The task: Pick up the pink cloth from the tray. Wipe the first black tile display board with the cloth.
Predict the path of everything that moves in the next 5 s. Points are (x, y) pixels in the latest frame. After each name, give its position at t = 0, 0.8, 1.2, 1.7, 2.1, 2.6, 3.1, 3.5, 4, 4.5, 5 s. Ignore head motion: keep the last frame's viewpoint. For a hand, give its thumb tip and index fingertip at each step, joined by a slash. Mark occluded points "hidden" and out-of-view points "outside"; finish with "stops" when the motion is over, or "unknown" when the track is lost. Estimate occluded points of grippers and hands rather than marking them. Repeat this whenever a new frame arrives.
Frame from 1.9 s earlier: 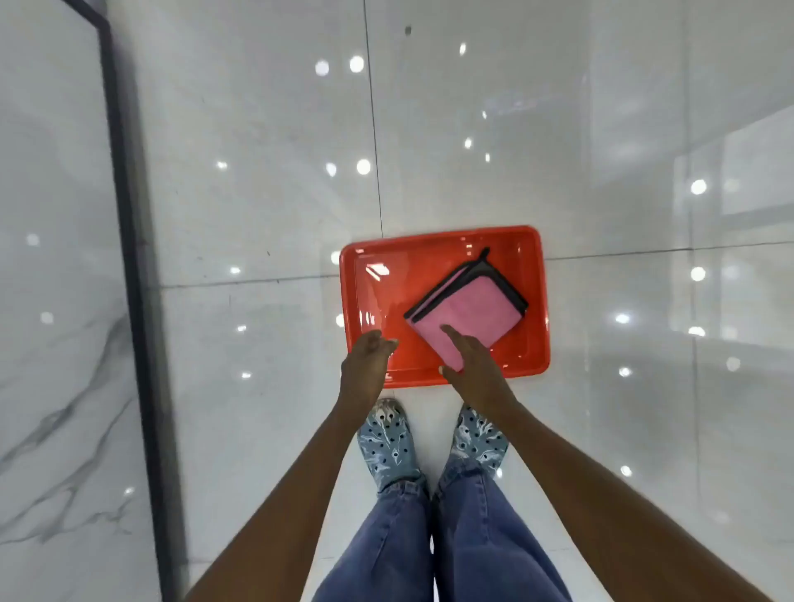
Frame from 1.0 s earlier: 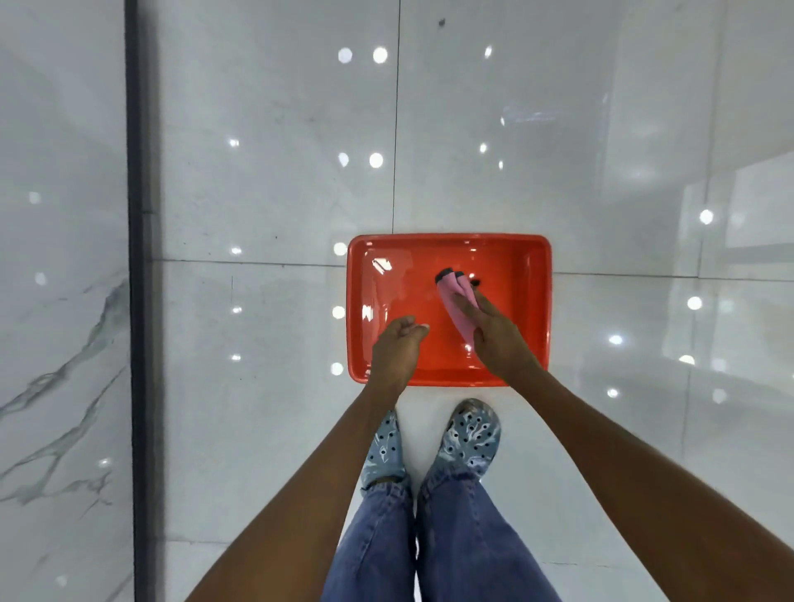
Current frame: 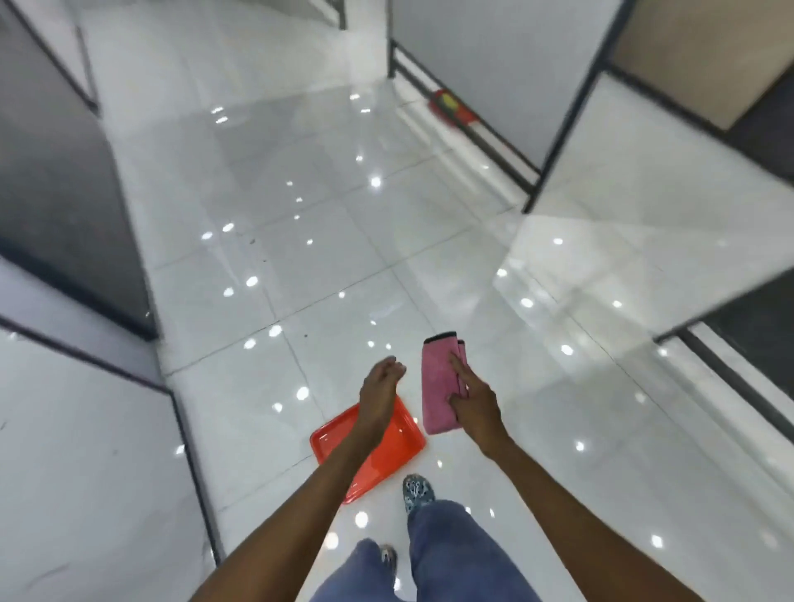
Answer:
pink cloth with dark trim: (442, 382) outside outside outside outside outside outside outside outside hidden hidden
left hand: (405, 374)/(404, 364) outside outside outside outside outside outside outside outside unknown
right hand: (464, 405)/(457, 356) outside outside outside outside outside outside outside outside unknown

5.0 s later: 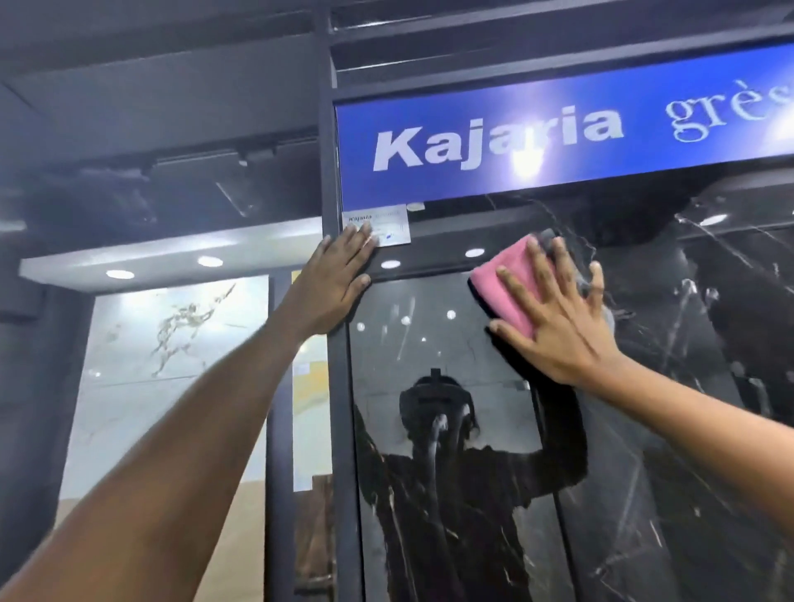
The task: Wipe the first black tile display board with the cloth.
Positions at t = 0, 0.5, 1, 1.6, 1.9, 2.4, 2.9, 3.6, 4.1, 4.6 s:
pink cloth with dark trim: (527, 288) (448, 322) (424, 326) (397, 309) (434, 326) (489, 345) (475, 361) (410, 427) (404, 536) (504, 405)
left hand: (367, 274)/(370, 236) (361, 268)/(367, 230) (358, 273)/(370, 236) (356, 271)/(369, 237) (357, 272)/(369, 238) (377, 316)/(378, 274) (378, 318)/(378, 276) (376, 317)/(377, 277) (373, 384)/(379, 341) (387, 394)/(375, 345)
right hand: (495, 305)/(508, 251) (446, 352)/(420, 313) (417, 335)/(395, 301) (386, 367)/(364, 330) (426, 347)/(402, 317) (485, 359)/(468, 320) (470, 380)/(451, 337) (401, 496)/(369, 458) (395, 587)/(355, 552) (490, 463)/(460, 418)

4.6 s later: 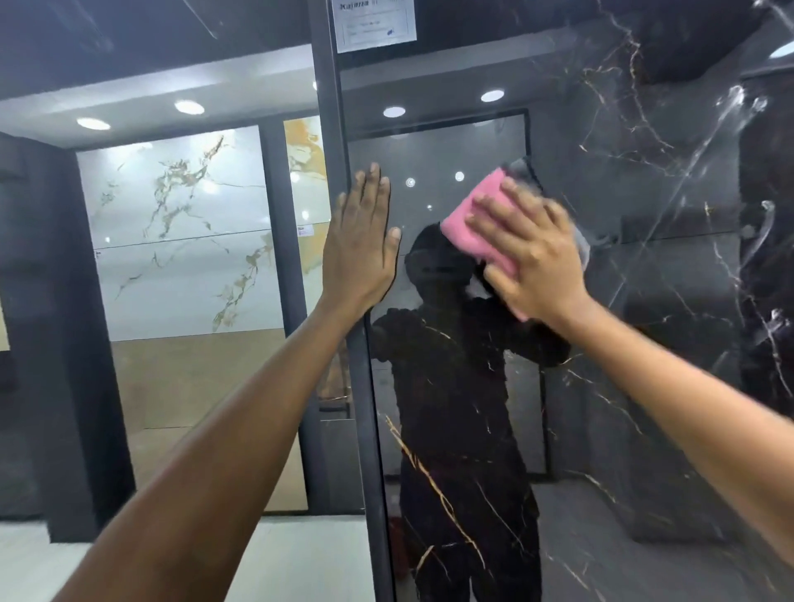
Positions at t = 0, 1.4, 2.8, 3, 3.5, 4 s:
pink cloth with dark trim: (506, 233) (481, 478) outside (564, 398) (642, 207) (699, 85)
left hand: (390, 226)/(378, 175) (410, 351)/(414, 306) (403, 360)/(406, 315) (403, 358)/(406, 314) (420, 254)/(395, 212) (409, 181)/(381, 135)
right hand: (487, 287)/(462, 246) (480, 482)/(453, 454) outside (546, 439)/(539, 386) (604, 225)/(639, 158) (627, 111)/(663, 49)

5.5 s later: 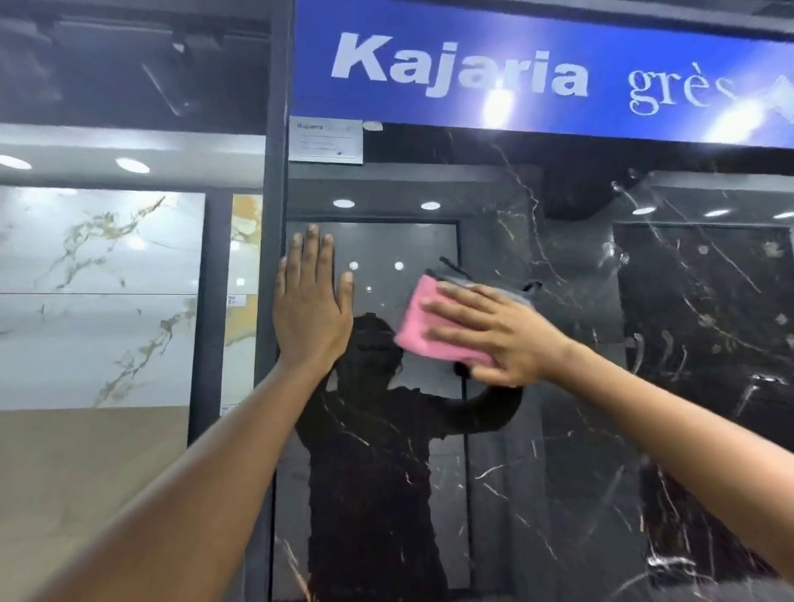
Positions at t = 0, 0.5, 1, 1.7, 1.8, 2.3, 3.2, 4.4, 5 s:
pink cloth with dark trim: (457, 323) (581, 274) (622, 176) (615, 266) (565, 374) (552, 410) (614, 417) (586, 583) (607, 534)
left hand: (344, 271)/(317, 236) (444, 242)/(417, 203) (439, 244)/(417, 206) (437, 244)/(418, 204) (437, 245)/(417, 205) (439, 244)/(420, 204) (454, 387)/(432, 344) (468, 454)/(440, 407) (473, 543)/(446, 493)
right hand: (463, 354)/(431, 313) (587, 280)/(584, 229) (602, 177)/(600, 141) (590, 321)/(567, 277) (575, 408)/(532, 383) (558, 426)/(520, 400) (601, 453)/(578, 408) outside/(554, 601) (613, 571)/(570, 541)

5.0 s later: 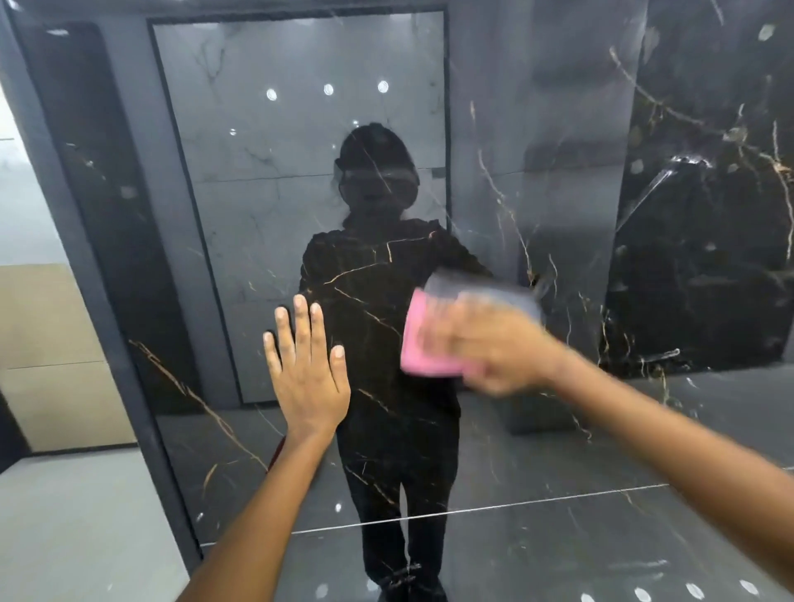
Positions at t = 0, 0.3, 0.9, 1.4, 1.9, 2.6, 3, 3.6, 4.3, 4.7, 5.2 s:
pink cloth with dark trim: (459, 329) (500, 377) (479, 474) (461, 502) (428, 525) (539, 320) (539, 446) (594, 263) (573, 183) (692, 0) outside
left hand: (330, 341)/(302, 301) (330, 338)/(300, 299) (331, 339)/(304, 299) (304, 410)/(280, 373) (298, 409)/(275, 372) (416, 399)/(397, 358) (417, 394)/(396, 355) (451, 335)/(428, 303) (437, 216)/(406, 167) (450, 76)/(407, 13) outside
right hand: (461, 357)/(421, 335) (490, 429)/(456, 394) (476, 484)/(436, 463) (451, 512)/(420, 509) (423, 518)/(390, 519) (520, 346)/(509, 306) (535, 462)/(503, 449) (584, 280)/(578, 234) (551, 254)/(531, 200) (618, 55)/outside outside

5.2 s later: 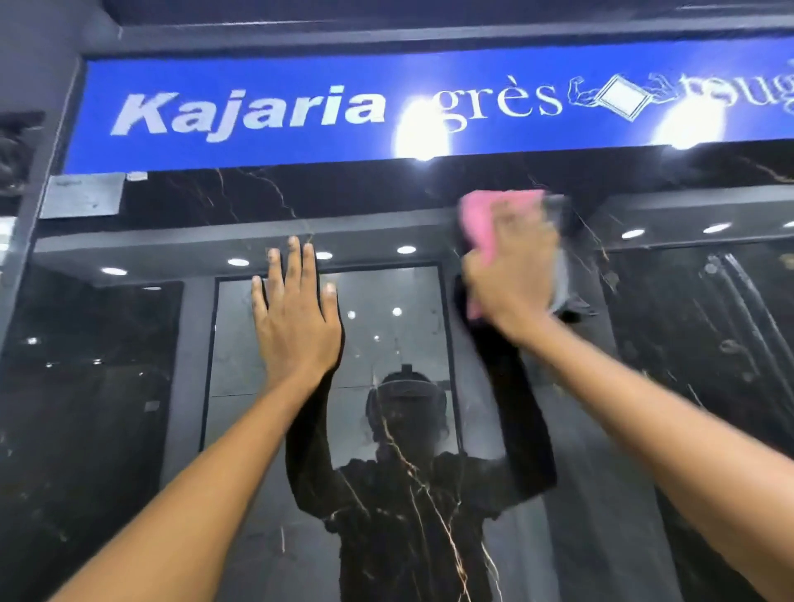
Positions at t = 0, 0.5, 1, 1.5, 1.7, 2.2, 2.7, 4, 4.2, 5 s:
pink cloth with dark trim: (509, 248) (432, 221) (384, 229) (426, 296) (577, 236) (675, 238) (686, 184) (596, 301) (659, 282) (680, 538)
left hand: (321, 281)/(298, 240) (321, 283)/(298, 243) (321, 286)/(299, 244) (322, 284)/(297, 241) (320, 278)/(293, 239) (438, 256)/(405, 219) (435, 260)/(407, 222) (444, 333)/(420, 289) (447, 355)/(422, 309) (470, 516)/(440, 462)
right hand: (475, 261)/(489, 217) (404, 237)/(404, 189) (365, 242)/(349, 192) (436, 309)/(410, 255) (546, 245)/(563, 204) (652, 239)/(680, 215) (659, 183)/(686, 156) (609, 335)/(559, 294) (647, 313)/(626, 257) (697, 580)/(632, 535)

